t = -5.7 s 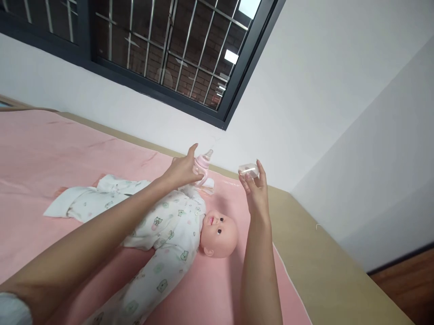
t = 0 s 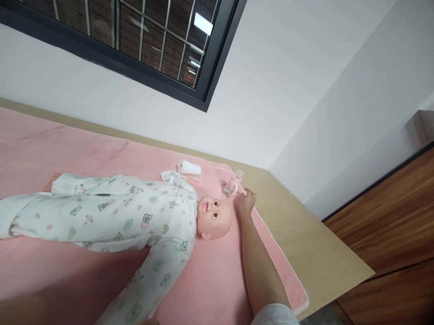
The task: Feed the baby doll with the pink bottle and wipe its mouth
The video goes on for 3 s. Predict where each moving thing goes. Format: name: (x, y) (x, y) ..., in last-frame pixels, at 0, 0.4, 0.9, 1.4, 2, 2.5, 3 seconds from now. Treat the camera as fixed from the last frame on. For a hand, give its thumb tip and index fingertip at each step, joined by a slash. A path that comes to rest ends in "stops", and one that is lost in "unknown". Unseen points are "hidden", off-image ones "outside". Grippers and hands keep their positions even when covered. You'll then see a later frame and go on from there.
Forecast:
pink baby bottle: (232, 186) (232, 184) (231, 183) (209, 170) (194, 176) stops
clear bottle cap: (239, 176) (239, 175) (239, 175) (232, 163) (210, 172) stops
right hand: (244, 195)/(244, 190) (234, 178)/(244, 173) (233, 175)/(241, 172) (225, 165)/(234, 153) (204, 173)/(212, 164) (202, 176)/(210, 167) (201, 177)/(209, 168)

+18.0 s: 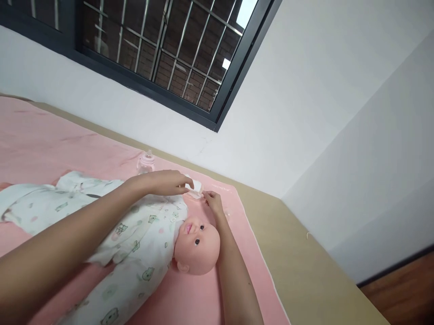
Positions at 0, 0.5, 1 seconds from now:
left hand: (187, 188)/(192, 189) (175, 189)/(182, 186) (175, 180)/(187, 167)
right hand: (204, 191)/(203, 195) (198, 188)/(201, 191) (202, 184)/(204, 182)

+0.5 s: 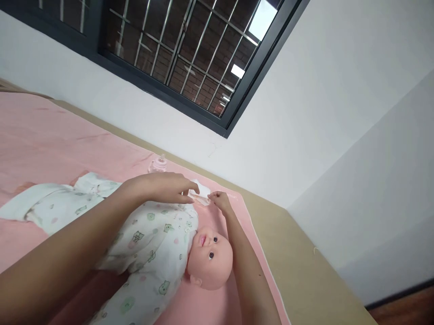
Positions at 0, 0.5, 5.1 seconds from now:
white wipe cloth: (201, 191) (203, 192) (182, 245)
left hand: (190, 199)/(196, 195) (192, 190)/(203, 176) (199, 228)/(191, 232)
right hand: (208, 195)/(210, 198) (216, 194)/(218, 193) unknown

